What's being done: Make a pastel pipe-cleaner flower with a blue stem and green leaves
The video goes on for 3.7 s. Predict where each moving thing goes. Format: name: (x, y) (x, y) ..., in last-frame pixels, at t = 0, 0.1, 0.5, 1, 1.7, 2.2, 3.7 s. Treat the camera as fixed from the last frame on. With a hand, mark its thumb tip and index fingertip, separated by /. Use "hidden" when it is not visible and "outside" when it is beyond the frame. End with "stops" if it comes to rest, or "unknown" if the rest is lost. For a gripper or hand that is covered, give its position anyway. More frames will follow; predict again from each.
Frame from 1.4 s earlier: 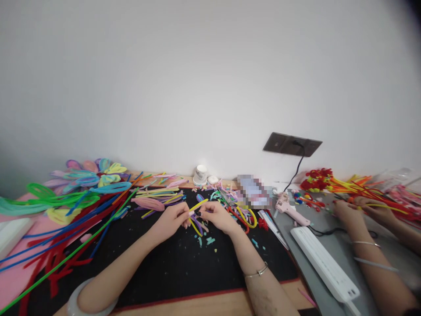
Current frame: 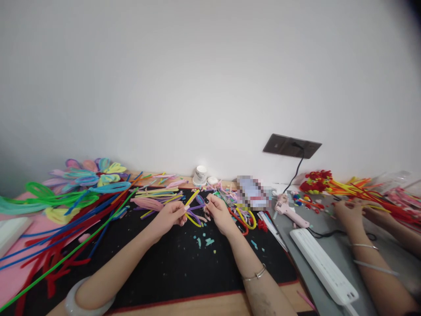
yellow and purple pipe-cleaner bundle: (189, 207) (190, 207) (186, 204) (188, 205) (186, 204) (187, 204) (191, 217)
left hand: (191, 207)/(183, 215) (191, 206)/(183, 214) (187, 203)/(182, 211) (186, 207)/(183, 215) (187, 201)/(182, 210) (188, 203)/(183, 210) (198, 219)/(196, 229)
right hand: (205, 200)/(208, 208) (205, 199)/(208, 207) (196, 212)/(193, 214) (198, 211)/(193, 214) (204, 204)/(204, 211) (204, 201)/(205, 211) (196, 212)/(199, 216)

